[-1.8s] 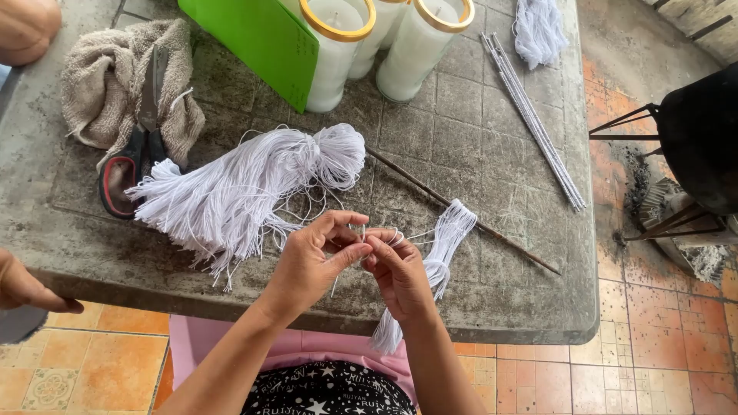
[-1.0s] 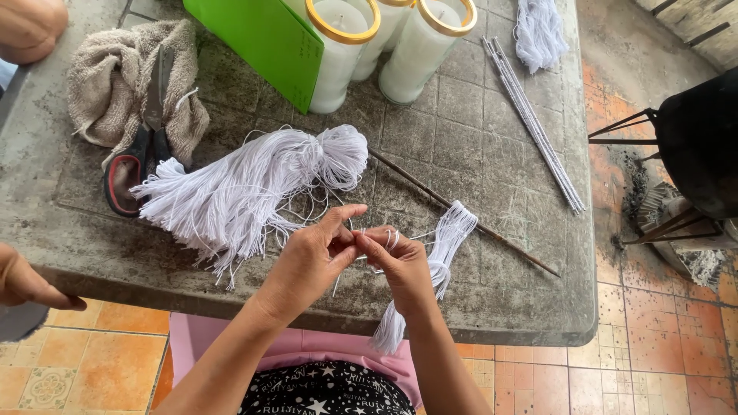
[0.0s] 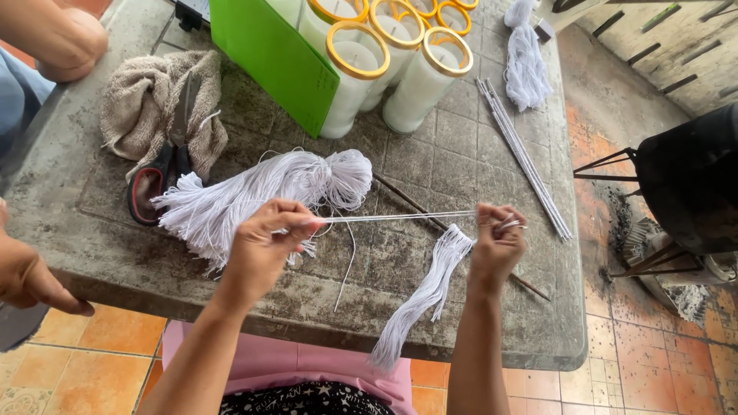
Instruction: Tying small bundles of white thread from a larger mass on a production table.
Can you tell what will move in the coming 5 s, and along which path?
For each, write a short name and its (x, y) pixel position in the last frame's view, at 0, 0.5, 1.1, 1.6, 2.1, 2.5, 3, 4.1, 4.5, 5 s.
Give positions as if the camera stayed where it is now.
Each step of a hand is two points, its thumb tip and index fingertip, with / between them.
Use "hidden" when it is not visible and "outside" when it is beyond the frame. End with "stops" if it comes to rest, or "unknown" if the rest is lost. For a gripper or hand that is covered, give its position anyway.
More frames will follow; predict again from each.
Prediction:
small bunch of white thread strands: (404, 216) (363, 221) (369, 229) (382, 264) (409, 234) (404, 241) (408, 246) (391, 242) (389, 243) (411, 230)
left hand: (318, 232)/(322, 223) (306, 190)/(299, 184) (353, 239)/(354, 231) (390, 256)/(396, 242) (415, 298)/(408, 300) (394, 235)/(392, 242) (406, 243)/(412, 243) (368, 224)/(364, 219) (368, 223)/(368, 213) (386, 231)/(397, 217)
right hand: (481, 208)/(480, 208) (411, 240)/(417, 245) (371, 225)/(371, 218) (399, 256)/(403, 261) (409, 235)/(412, 234) (405, 250)/(407, 248) (414, 246)/(408, 248) (403, 248)/(397, 249) (397, 252)/(395, 253) (398, 239)/(397, 241)

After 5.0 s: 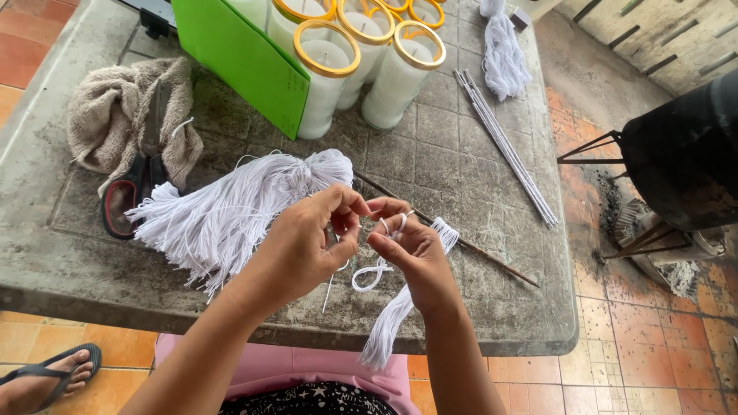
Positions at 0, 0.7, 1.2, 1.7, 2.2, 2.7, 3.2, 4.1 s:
small bunch of white thread strands: (381, 231) (368, 242) (375, 260) (374, 199) (343, 244) (349, 239) (362, 198) (410, 231)
left hand: (355, 233)/(365, 218) (361, 223)/(378, 203) (341, 291)/(342, 311) (296, 197)/(307, 183) (297, 213)/(308, 190) (283, 211)/(306, 194) (299, 215)/(316, 177) (346, 249)/(367, 238)
right hand: (368, 241)/(368, 242) (395, 224)/(362, 232) (433, 197)/(406, 195) (348, 212)/(350, 199) (313, 276)/(322, 269) (312, 261)/(312, 263) (345, 206)/(351, 207) (450, 220)/(456, 222)

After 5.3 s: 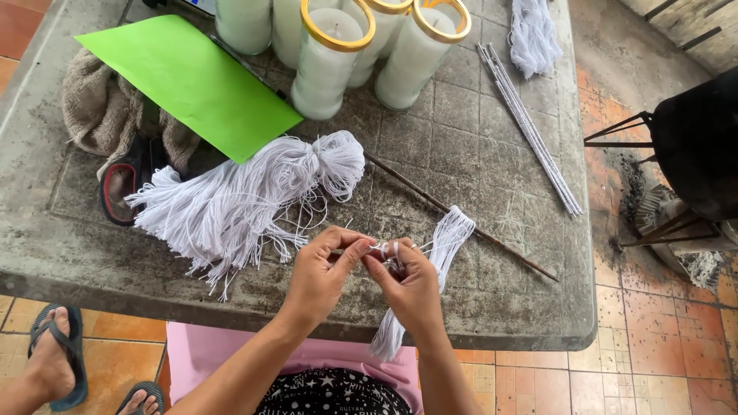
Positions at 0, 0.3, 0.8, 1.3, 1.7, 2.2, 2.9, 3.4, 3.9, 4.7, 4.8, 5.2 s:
small bunch of white thread strands: (381, 249) (380, 245) (388, 246) (393, 247) (393, 254) (387, 253) (384, 260) (384, 262) (408, 225) (354, 240) (351, 239) (342, 278)
left hand: (366, 239)/(374, 242) (374, 245)/(374, 233) (356, 246)/(351, 239) (379, 263)/(372, 243) (381, 264)/(377, 267) (376, 262)/(375, 266) (372, 274)/(371, 277) (371, 283)/(369, 283) (335, 250)/(354, 270) (331, 251)/(330, 252) (328, 263)/(327, 266) (343, 278)/(340, 271)
right hand: (365, 262)/(367, 261) (368, 255)/(367, 245) (429, 225)/(421, 223) (380, 254)/(373, 248) (387, 251)/(377, 244) (382, 250)/(373, 244) (388, 248)/(378, 241) (391, 245)/(381, 237) (487, 195)/(486, 207) (343, 251)/(346, 244) (348, 245)/(352, 235) (361, 276)/(365, 274)

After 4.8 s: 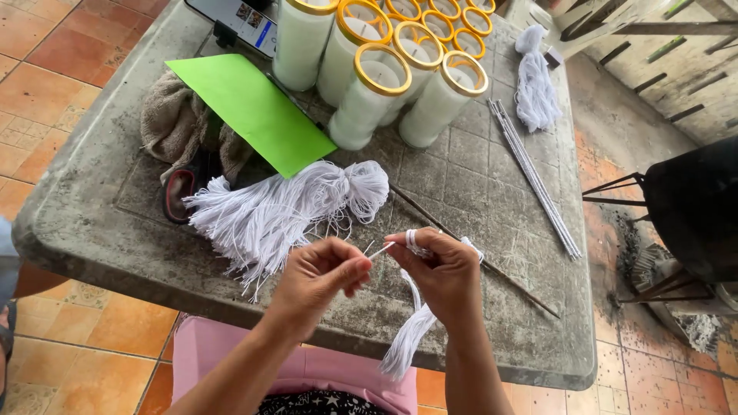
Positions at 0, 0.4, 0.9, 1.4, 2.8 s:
small bunch of white thread strands: (387, 247) (385, 273) (413, 259) (402, 262) (406, 261)
left hand: (367, 265)/(364, 269) (386, 271)/(384, 266) (408, 291)/(390, 275) (395, 267)/(386, 275) (393, 246)/(394, 251)
right hand: (384, 251)/(388, 243) (400, 273)/(402, 272) (403, 261)/(402, 252) (396, 268)/(393, 261) (415, 260)/(406, 264)

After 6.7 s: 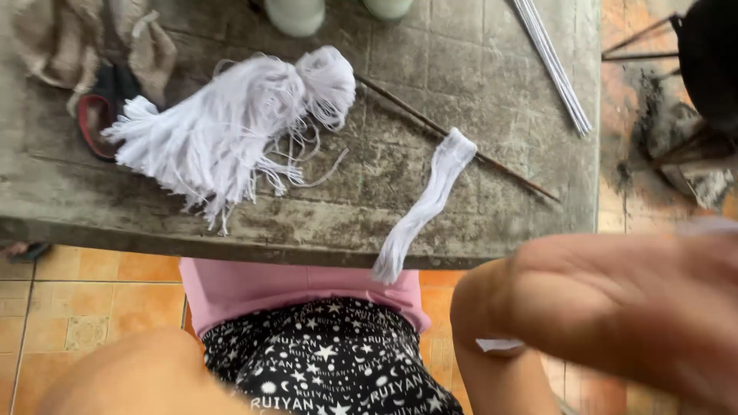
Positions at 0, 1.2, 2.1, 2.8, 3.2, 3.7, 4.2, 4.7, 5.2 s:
small bunch of white thread strands: (709, 228) (349, 99) (350, 100) (403, 231) (418, 141) (481, 157) (361, 176) (350, 187) (399, 160)
right hand: (650, 219)/(707, 229) (326, 107)/(331, 103) (326, 108)/(328, 104) (400, 229)/(402, 236) (402, 142)/(398, 140) (462, 162)/(469, 151) (348, 194)/(353, 187) (342, 196)/(351, 190) (399, 151)/(408, 155)

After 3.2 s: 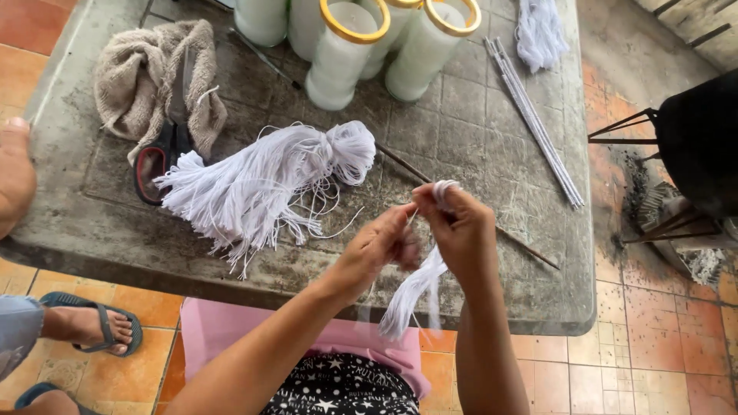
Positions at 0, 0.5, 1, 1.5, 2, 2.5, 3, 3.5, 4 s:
small bunch of white thread strands: (434, 202) (486, 219) (377, 229) (367, 238) (417, 217) (421, 234) (392, 235) (400, 243) (416, 223)
left hand: (397, 217)/(427, 213) (350, 214)/(357, 207) (352, 235)/(339, 233) (339, 260)/(326, 256) (386, 247)/(398, 239) (363, 219)/(369, 220) (385, 261)/(388, 264) (389, 235)/(394, 233) (400, 227)/(395, 229)
right hand: (420, 202)/(417, 200) (469, 221)/(476, 212) (364, 244)/(369, 238) (360, 245)/(368, 241) (417, 209)/(425, 213) (439, 215)/(437, 208) (386, 239)/(387, 225) (406, 240)/(406, 232) (405, 231)/(406, 229)

